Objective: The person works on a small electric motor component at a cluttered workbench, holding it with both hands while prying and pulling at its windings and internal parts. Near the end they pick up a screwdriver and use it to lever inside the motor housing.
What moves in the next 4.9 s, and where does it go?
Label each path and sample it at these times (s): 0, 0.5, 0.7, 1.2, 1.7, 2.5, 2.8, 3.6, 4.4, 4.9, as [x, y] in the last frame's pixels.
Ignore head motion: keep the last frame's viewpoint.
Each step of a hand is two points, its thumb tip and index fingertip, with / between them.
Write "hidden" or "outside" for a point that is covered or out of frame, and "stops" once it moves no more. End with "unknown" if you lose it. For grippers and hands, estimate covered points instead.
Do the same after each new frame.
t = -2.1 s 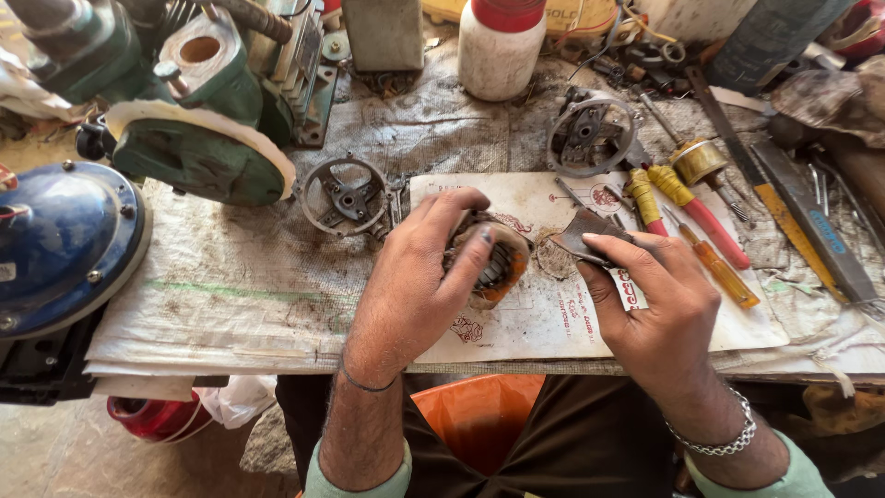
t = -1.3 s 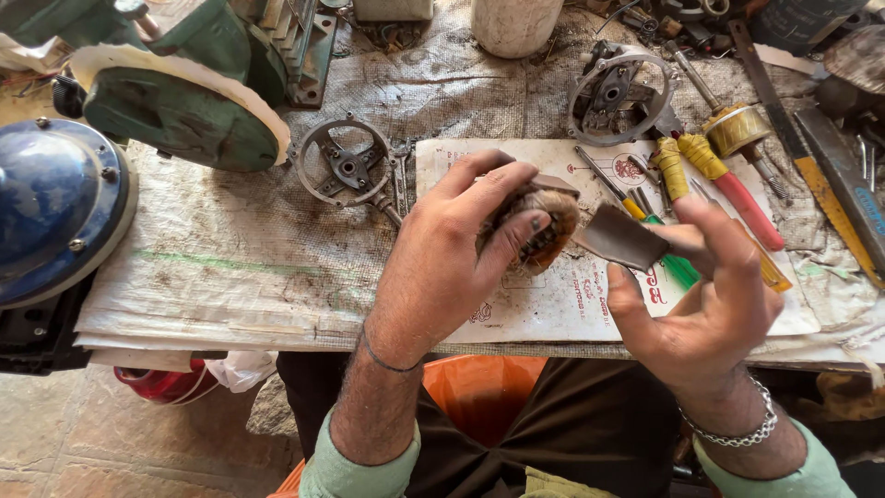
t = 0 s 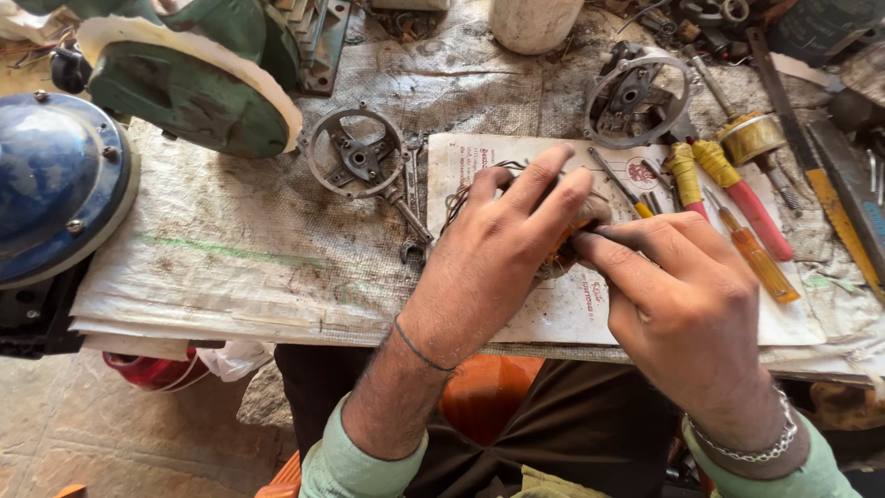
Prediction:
dark piece of sandpaper: [586, 243] [594, 240] [597, 244] [585, 238] [578, 235] [569, 239] [571, 234] [565, 236] stops
left hand: [548, 233]/[582, 173] [552, 243]/[586, 174] [548, 243]/[590, 177] [544, 244]/[585, 176] [529, 240]/[579, 168] [518, 240]/[567, 168] [520, 244]/[571, 171] [520, 247]/[569, 170] [511, 253]/[567, 176] [518, 249]/[563, 170]
right hand: [622, 272]/[588, 242] [601, 273]/[575, 248] [601, 272]/[575, 247] [591, 272]/[568, 248] [586, 263]/[572, 244] [581, 268]/[559, 244] [585, 271]/[562, 245] [583, 279]/[562, 256] [583, 271]/[556, 247] [584, 274]/[560, 253]

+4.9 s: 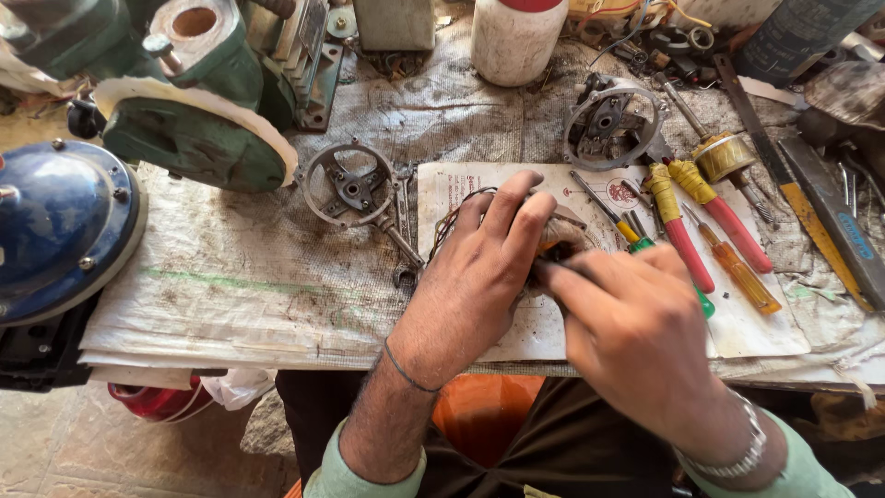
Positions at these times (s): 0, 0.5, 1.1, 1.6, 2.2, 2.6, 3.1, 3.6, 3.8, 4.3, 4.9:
small motor stator with copper windings: [543, 246] [542, 246] [535, 245] [537, 249] [533, 263] stops
left hand: [510, 270]/[548, 194] [505, 271]/[545, 193] [496, 271]/[541, 194] [497, 279]/[540, 200] [498, 301]/[541, 211] [524, 324]/[548, 212] [540, 317]/[544, 205] stops
right hand: [575, 291]/[551, 273] [573, 298]/[547, 274] [570, 297]/[544, 275] [556, 292]/[529, 267] [570, 310]/[543, 286] [568, 306]/[540, 278] [573, 308]/[543, 277] [568, 297]/[538, 271] [569, 300]/[546, 282] stops

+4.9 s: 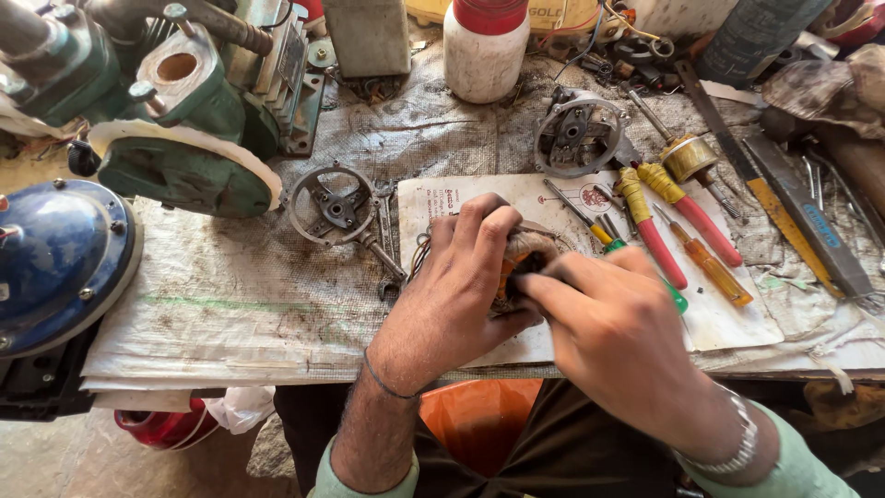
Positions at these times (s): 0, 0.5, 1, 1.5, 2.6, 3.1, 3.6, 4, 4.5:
right hand: [554, 308]/[527, 290] [550, 309]/[521, 289] [553, 310]/[525, 285] [562, 312]/[528, 290] [552, 308]/[522, 286] [543, 298]/[518, 282] [537, 301]/[526, 279] stops

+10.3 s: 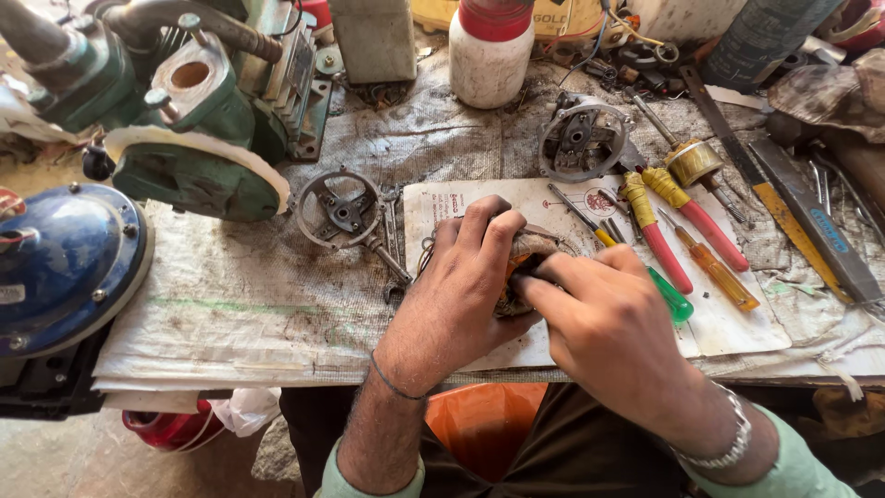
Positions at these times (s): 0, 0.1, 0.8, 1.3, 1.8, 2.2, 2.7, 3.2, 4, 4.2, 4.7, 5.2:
left hand: [526, 322]/[520, 215] [525, 323]/[519, 216] [529, 322]/[521, 213] [531, 323]/[520, 210] [530, 323]/[521, 212] [531, 319]/[517, 211] [520, 330]/[520, 207] [504, 330]/[507, 232] [523, 324]/[526, 212] [526, 326]/[519, 209] [521, 317]/[500, 206] [528, 307]/[507, 202]
right hand: [556, 315]/[527, 293] [550, 309]/[521, 287] [558, 309]/[525, 288] [554, 301]/[525, 279] [549, 297]/[524, 278] [555, 302]/[523, 280] [562, 306]/[531, 277] [556, 328]/[516, 285] [546, 293]/[540, 271] [538, 296]/[538, 274] [531, 301]/[520, 276] [561, 309]/[525, 274]

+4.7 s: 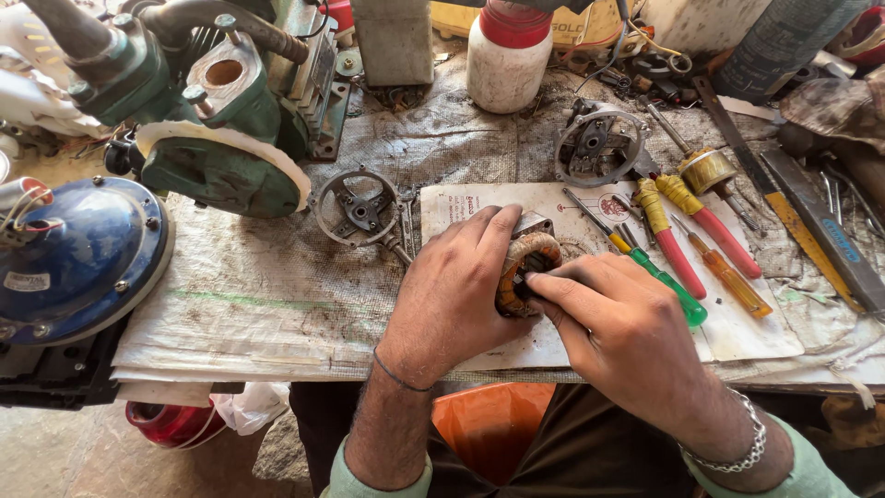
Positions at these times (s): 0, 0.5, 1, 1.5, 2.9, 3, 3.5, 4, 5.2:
left hand: [531, 321]/[513, 210] [538, 311]/[520, 206] [536, 309]/[514, 209] [536, 321]/[540, 200] [537, 320]/[532, 208] stops
right hand: [542, 305]/[532, 279] [571, 313]/[536, 278] [571, 309]/[537, 279] [568, 308]/[534, 277] [570, 311]/[538, 280] [572, 310]/[534, 280] [569, 306]/[538, 277] [545, 301]/[533, 274] [556, 311]/[530, 279]

